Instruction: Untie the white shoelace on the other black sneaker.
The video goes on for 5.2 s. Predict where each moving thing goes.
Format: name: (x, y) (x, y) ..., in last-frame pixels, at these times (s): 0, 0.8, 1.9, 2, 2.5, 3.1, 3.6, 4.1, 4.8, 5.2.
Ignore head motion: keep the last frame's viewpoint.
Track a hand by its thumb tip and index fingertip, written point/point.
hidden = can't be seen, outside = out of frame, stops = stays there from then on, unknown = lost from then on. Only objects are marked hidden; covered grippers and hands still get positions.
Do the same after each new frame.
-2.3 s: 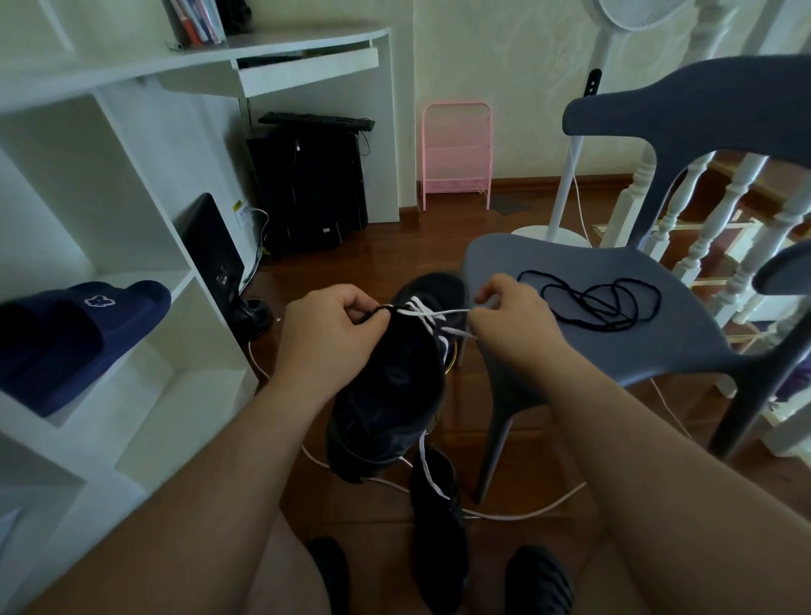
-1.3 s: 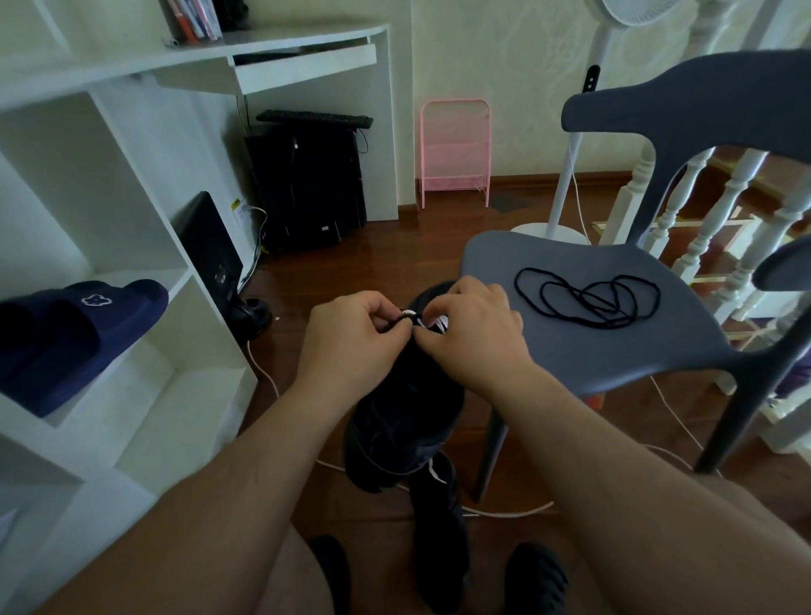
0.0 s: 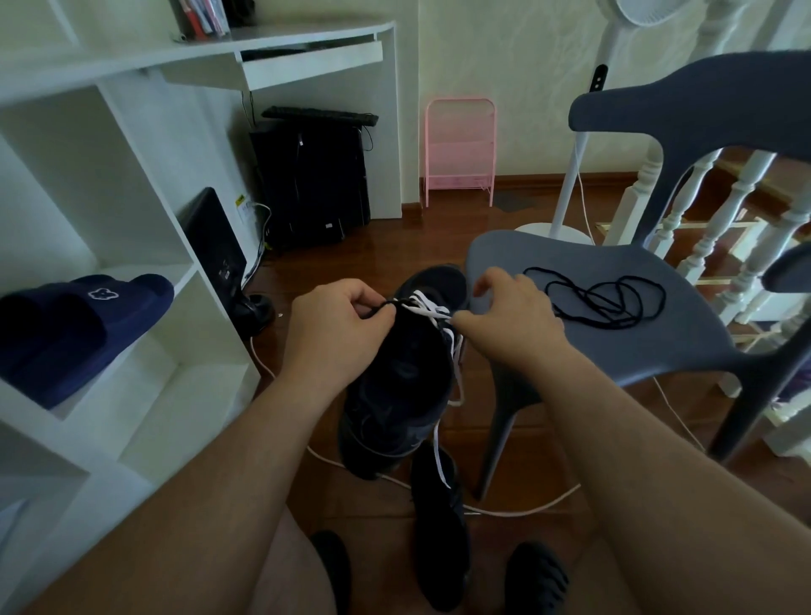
black sneaker: (400, 374) (402, 374) (413, 368) (413, 367) (430, 351) (436, 350) (431, 352) (418, 360) (433, 353) (434, 378)
white shoelace: (431, 313) (430, 309) (422, 305) (423, 304) (415, 322) (416, 322) (405, 336) (401, 360) (377, 361) (396, 330)
left hand: (393, 304)/(385, 311) (389, 303)/(383, 310) (422, 310)/(416, 309) (420, 309)/(417, 308) (395, 305)/(392, 335) (399, 320)/(396, 351) (399, 329)/(408, 343) (422, 311)/(425, 325) (367, 352)/(338, 370) (421, 324)/(415, 316)
right hand: (453, 314)/(468, 302) (416, 321)/(463, 353) (433, 314)/(451, 341) (431, 311)/(449, 339) (454, 298)/(467, 324) (457, 298)/(467, 326) (457, 296)/(466, 322) (433, 308)/(450, 336) (460, 303)/(470, 332) (442, 305)/(441, 316)

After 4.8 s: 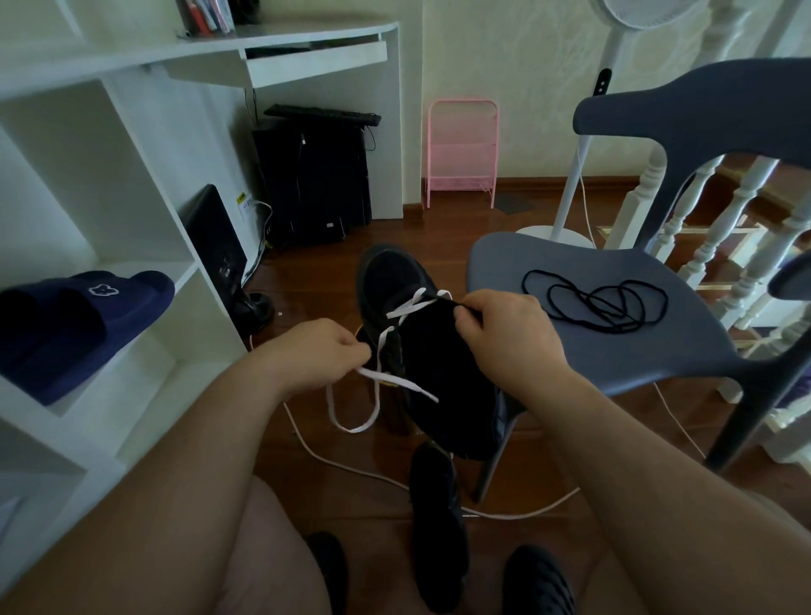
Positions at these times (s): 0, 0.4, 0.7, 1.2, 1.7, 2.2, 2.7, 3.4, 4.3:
black sneaker: (436, 355) (436, 379) (439, 389) (443, 382) (451, 361) (431, 374) (436, 376) (436, 370) (452, 358)
white shoelace: (379, 361) (399, 331) (370, 404) (403, 356) (411, 334) (387, 380) (414, 372) (411, 364) (385, 349)
left hand: (369, 352)/(340, 371) (424, 325)/(418, 317) (417, 314)/(410, 327) (418, 320)/(392, 353) (411, 338)/(405, 350) (424, 309)/(430, 328) (418, 309)/(428, 326) (421, 313)/(429, 335) (356, 389)/(338, 404)
right hand: (464, 305)/(473, 334) (445, 306)/(444, 318) (424, 323)/(440, 330) (444, 311)/(454, 335) (466, 292)/(468, 313) (435, 307)/(438, 322) (447, 304)/(453, 327) (448, 303)/(454, 325) (473, 292)/(476, 314)

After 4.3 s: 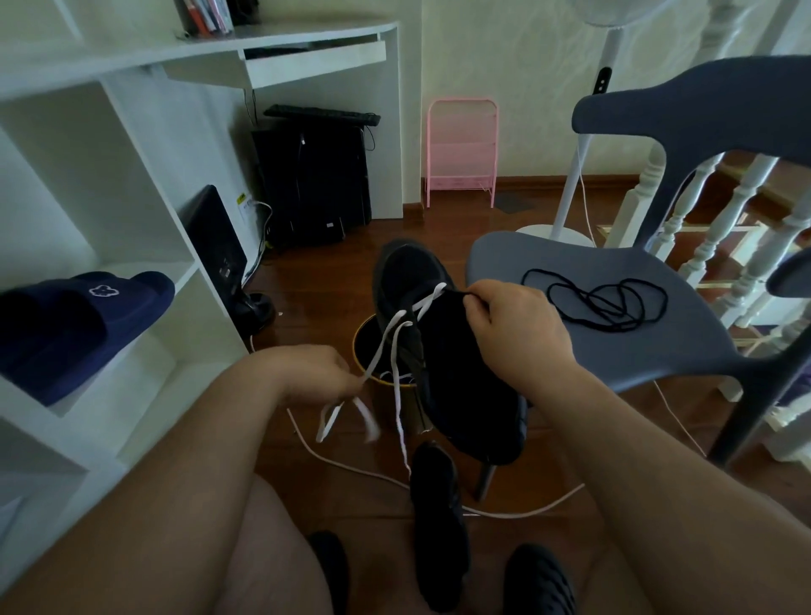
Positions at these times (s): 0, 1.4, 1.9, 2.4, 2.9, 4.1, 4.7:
black sneaker: (451, 358) (433, 399) (430, 399) (424, 382) (435, 389) (430, 394) (417, 383)
white shoelace: (384, 349) (423, 325) (424, 329) (450, 324) (439, 319) (431, 327) (476, 320)
left hand: (356, 389)/(338, 403) (419, 332)/(409, 350) (416, 332)/(406, 353) (398, 322)/(390, 342) (412, 326)/(403, 345) (415, 331)/(405, 349) (392, 321)/(382, 343)
right hand: (472, 291)/(475, 313) (443, 317)/(447, 326) (425, 340)/(427, 328) (490, 322)/(495, 313) (468, 308)/(472, 324) (430, 338)/(435, 326) (493, 318)/(507, 331)

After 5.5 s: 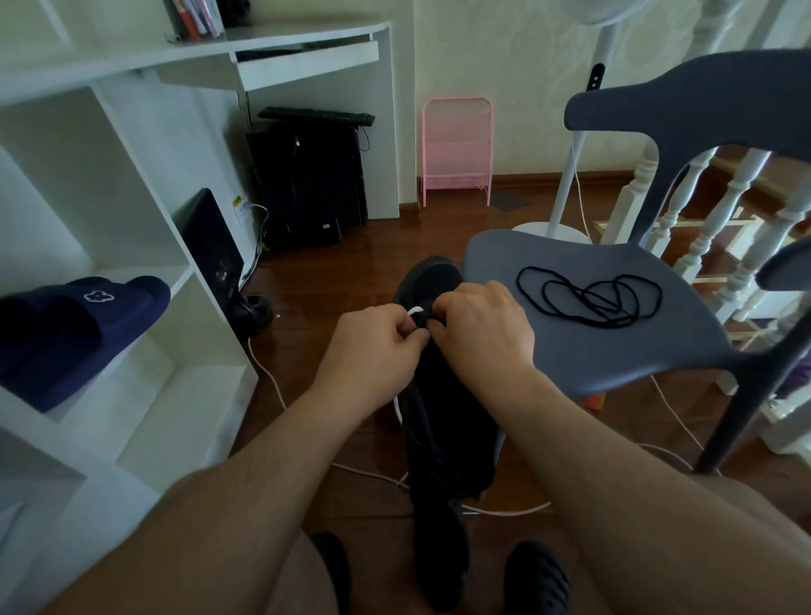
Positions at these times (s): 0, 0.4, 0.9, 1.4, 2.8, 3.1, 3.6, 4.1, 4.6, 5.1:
black sneaker: (441, 387) (430, 388) (429, 388) (433, 384) (442, 403) (428, 387) (443, 401) (422, 394) (438, 400) (413, 380)
white shoelace: (416, 313) (416, 311) (436, 318) (450, 308) (421, 326) (479, 305) (431, 324) (452, 327) (415, 314) (480, 318)
left hand: (423, 326)/(413, 346) (418, 322)/(407, 339) (408, 323)/(397, 343) (405, 319)/(396, 340) (418, 335)/(407, 351) (396, 319)/(388, 338) (417, 332)/(406, 349) (398, 327)/(388, 344) (416, 331)/(406, 347) (380, 313)/(371, 334)
right hand: (432, 313)/(440, 321) (437, 309)/(442, 320) (452, 324)/(452, 299) (480, 294)/(483, 306) (429, 321)/(437, 317) (514, 301)/(512, 303) (423, 322)/(432, 322) (470, 309)/(472, 299) (432, 320)/(439, 318) (485, 289)/(498, 298)

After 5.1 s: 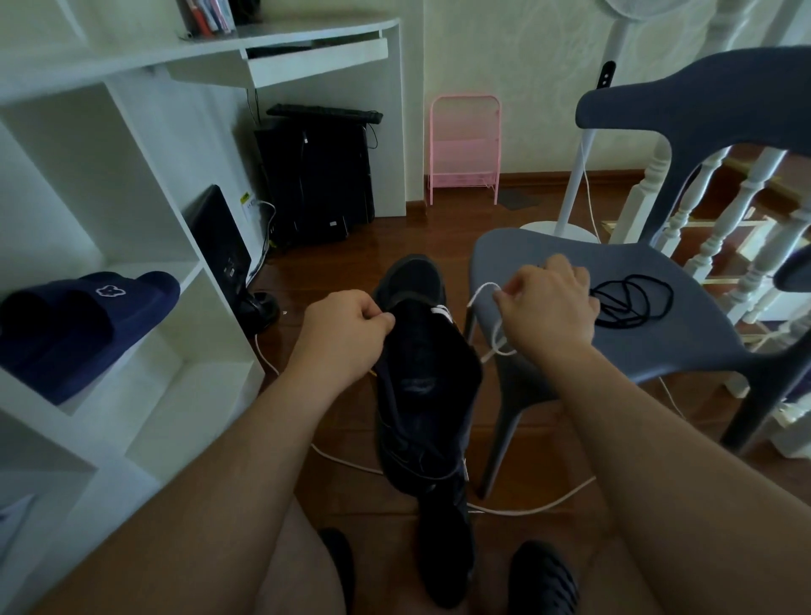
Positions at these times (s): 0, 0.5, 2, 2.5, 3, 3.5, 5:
black sneaker: (422, 378) (423, 380) (406, 366) (405, 377) (393, 366) (410, 372) (403, 372)
white shoelace: (489, 317) (478, 334) (456, 357) (475, 334) (502, 325) (496, 387) (515, 326)
left hand: (390, 310)/(380, 332) (391, 315)/(381, 336) (383, 309)/(374, 326) (384, 318)/(376, 332) (368, 307)/(359, 323) (397, 316)/(386, 328) (381, 315)/(372, 330)
right hand: (495, 288)/(508, 297) (505, 307)/(475, 264) (456, 306)/(467, 323) (479, 276)/(476, 288) (508, 316)/(528, 329) (439, 312)/(469, 341) (505, 271)/(507, 295)

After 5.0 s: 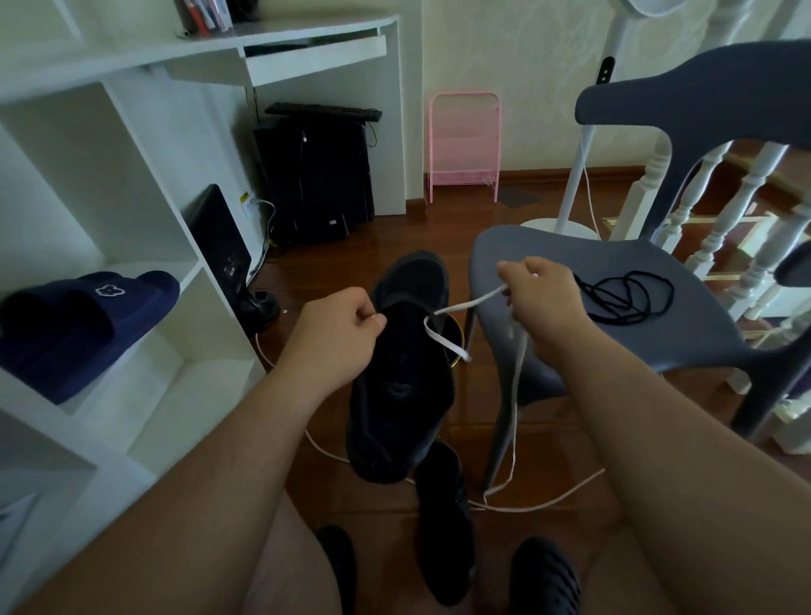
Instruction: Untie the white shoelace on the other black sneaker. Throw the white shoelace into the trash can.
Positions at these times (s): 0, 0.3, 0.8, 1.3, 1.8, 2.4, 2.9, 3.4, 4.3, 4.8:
black sneaker: (402, 370) (410, 372) (394, 367) (405, 381) (421, 418) (400, 504) (396, 518) stops
white shoelace: (514, 323) (493, 376) (509, 359) (472, 393) (487, 406) (472, 378) (485, 357) (468, 362) (427, 342) (387, 331)
left hand: (380, 313)/(371, 328) (387, 313)/(377, 329) (373, 310)/(363, 327) (391, 318)/(382, 333) (395, 366)/(384, 373) (362, 492)/(365, 484) (492, 392)/(499, 409) (361, 273)/(377, 278) (422, 348)/(450, 343) (369, 338)/(377, 338)
right hand: (504, 268)/(506, 293) (455, 303)/(473, 313) (510, 312)/(521, 336) (440, 315)/(460, 332) (452, 303)/(471, 335) (442, 317)/(465, 345) (499, 235)/(495, 273) (436, 299)/(446, 339) (431, 373)/(428, 380) (487, 329)/(483, 351)

